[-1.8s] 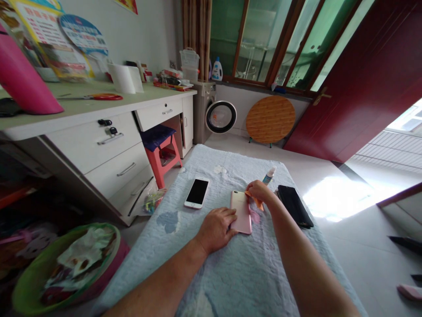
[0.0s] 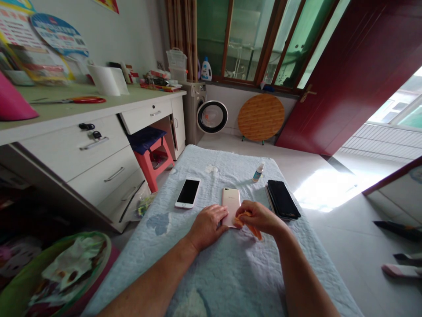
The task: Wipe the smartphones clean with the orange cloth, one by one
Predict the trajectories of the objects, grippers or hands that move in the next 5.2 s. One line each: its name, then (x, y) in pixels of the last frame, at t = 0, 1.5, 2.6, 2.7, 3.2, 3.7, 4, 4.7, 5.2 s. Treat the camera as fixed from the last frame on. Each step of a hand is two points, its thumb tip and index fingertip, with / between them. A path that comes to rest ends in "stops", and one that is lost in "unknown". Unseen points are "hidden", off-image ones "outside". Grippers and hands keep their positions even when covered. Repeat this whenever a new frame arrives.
orange cloth: (251, 226) (246, 199) (252, 236) (252, 238) (236, 214) (234, 215) (235, 213) (224, 191) (223, 204)
right hand: (243, 221)/(237, 222) (238, 188)/(234, 190) (245, 222)/(243, 226) (246, 224)/(244, 229) (235, 209)/(232, 208) (231, 203)/(227, 204) (232, 200)/(229, 202) (224, 187)/(220, 191) (223, 205)/(221, 204)

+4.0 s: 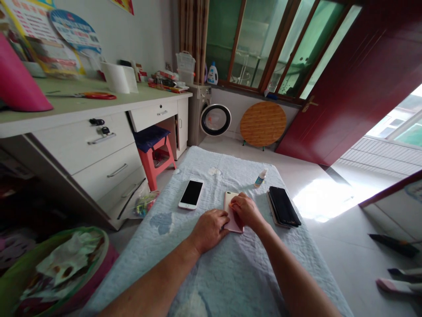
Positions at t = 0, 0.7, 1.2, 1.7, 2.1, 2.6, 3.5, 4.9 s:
orange cloth: (237, 217) (226, 194) (225, 207) (225, 194) hidden hidden (231, 199) hidden
left hand: (232, 230)/(232, 224) (232, 231)/(231, 222) (230, 232)/(231, 221) (231, 231)/(229, 221) (229, 227)/(222, 201) (225, 228)/(221, 193) (232, 231)/(233, 216) (226, 219)/(234, 214)
right hand: (234, 204)/(231, 206) (226, 191)/(222, 194) (225, 209)/(222, 208) (225, 195)/(223, 196) (224, 209)/(223, 211) (221, 228)/(218, 230) (233, 191)/(228, 192) (227, 228)/(225, 232)

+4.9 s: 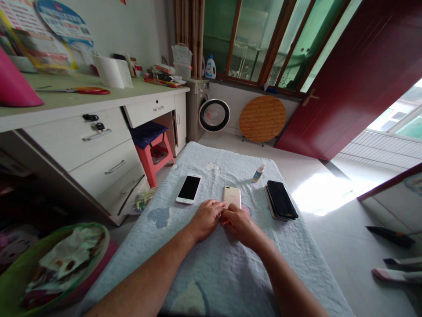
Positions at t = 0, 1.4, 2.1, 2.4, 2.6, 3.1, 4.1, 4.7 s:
orange cloth: hidden (234, 224) (237, 223) (243, 218) (245, 221) (232, 220) (225, 203) (237, 204)
left hand: (223, 213)/(231, 208) (224, 217)/(230, 211) (226, 222)/(231, 212) (226, 222)/(230, 211) (226, 222)/(230, 211) (228, 222)/(228, 214) (229, 223)/(227, 228) (228, 222)/(226, 228)
right hand: (225, 222)/(223, 225) (236, 224)/(235, 224) (240, 222)/(235, 226) (241, 207)/(235, 209) (242, 202)/(237, 205) (235, 219)/(229, 222) (223, 196)/(218, 199) (238, 197)/(233, 198)

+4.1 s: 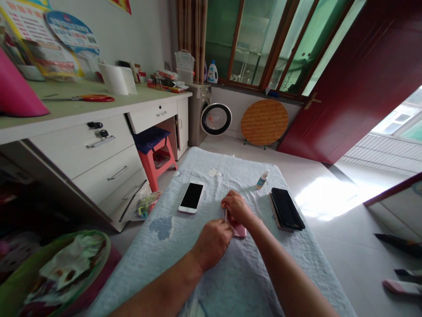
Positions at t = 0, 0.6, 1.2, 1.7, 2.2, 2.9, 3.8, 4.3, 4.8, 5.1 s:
orange cloth: (229, 212) (241, 213) (246, 232) (246, 225) (251, 224) (255, 218) (257, 217) (264, 220) stops
rose-gold smartphone: (236, 219) (235, 216) (235, 214) (236, 215) (237, 215) (236, 214) (236, 214) (236, 214) (236, 213) (236, 210)
left hand: (234, 234)/(232, 239) (233, 233)/(230, 239) (233, 233)/(230, 238) (233, 233)/(231, 238) (231, 232)/(235, 233) (233, 240)/(231, 215) (231, 224)/(231, 209) (228, 215)/(228, 204) (227, 210)/(228, 202) (224, 207)/(228, 201)
right hand: (227, 204)/(222, 208) (242, 206)/(237, 206) (248, 236)/(241, 237) (246, 225)/(242, 225) (251, 212)/(246, 213) (256, 211)/(252, 215) (257, 210)/(252, 213) (237, 217)/(238, 214) (225, 222)/(233, 214) (232, 222)/(233, 214)

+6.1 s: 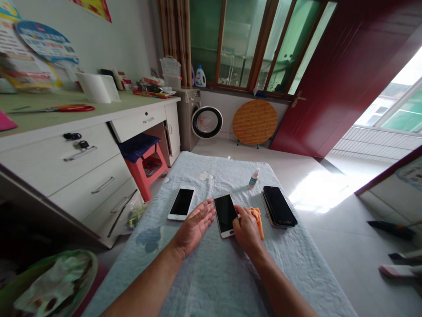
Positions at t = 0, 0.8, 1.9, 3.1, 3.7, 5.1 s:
orange cloth: (256, 220) (256, 220) (256, 220) (256, 220) (252, 220) (250, 213)
rose-gold smartphone: (226, 216) (225, 215) (278, 199) (279, 203) stops
left hand: (208, 207)/(212, 200) (209, 208)/(213, 200) (210, 209)/(214, 203) (216, 216)/(217, 205) (196, 209)/(188, 193) (188, 206)/(178, 191)
right hand: (238, 219)/(232, 207) (222, 222)/(230, 202) (273, 204)/(285, 193) (275, 202)/(286, 195) (256, 209)/(250, 208) (249, 214)/(248, 209)

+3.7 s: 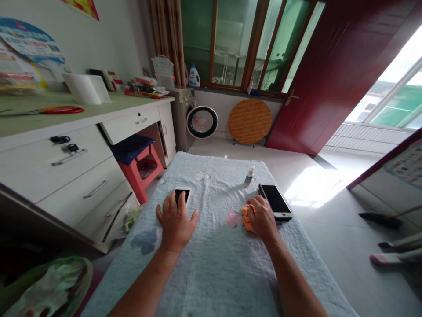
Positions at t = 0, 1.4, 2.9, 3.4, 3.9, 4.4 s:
orange cloth: (248, 217) (246, 210) (241, 216) (227, 215) stops
white smartphone: (180, 202) (180, 201) (219, 222) stops
left hand: (192, 209)/(183, 193) (184, 206)/(173, 192) (218, 244)/(220, 216) (221, 239)/(221, 216) stops
right hand: (251, 207)/(246, 205) (245, 212)/(244, 207) (238, 209)/(239, 209) (229, 213)/(226, 217) (226, 219)/(226, 217) (228, 215)/(224, 213)

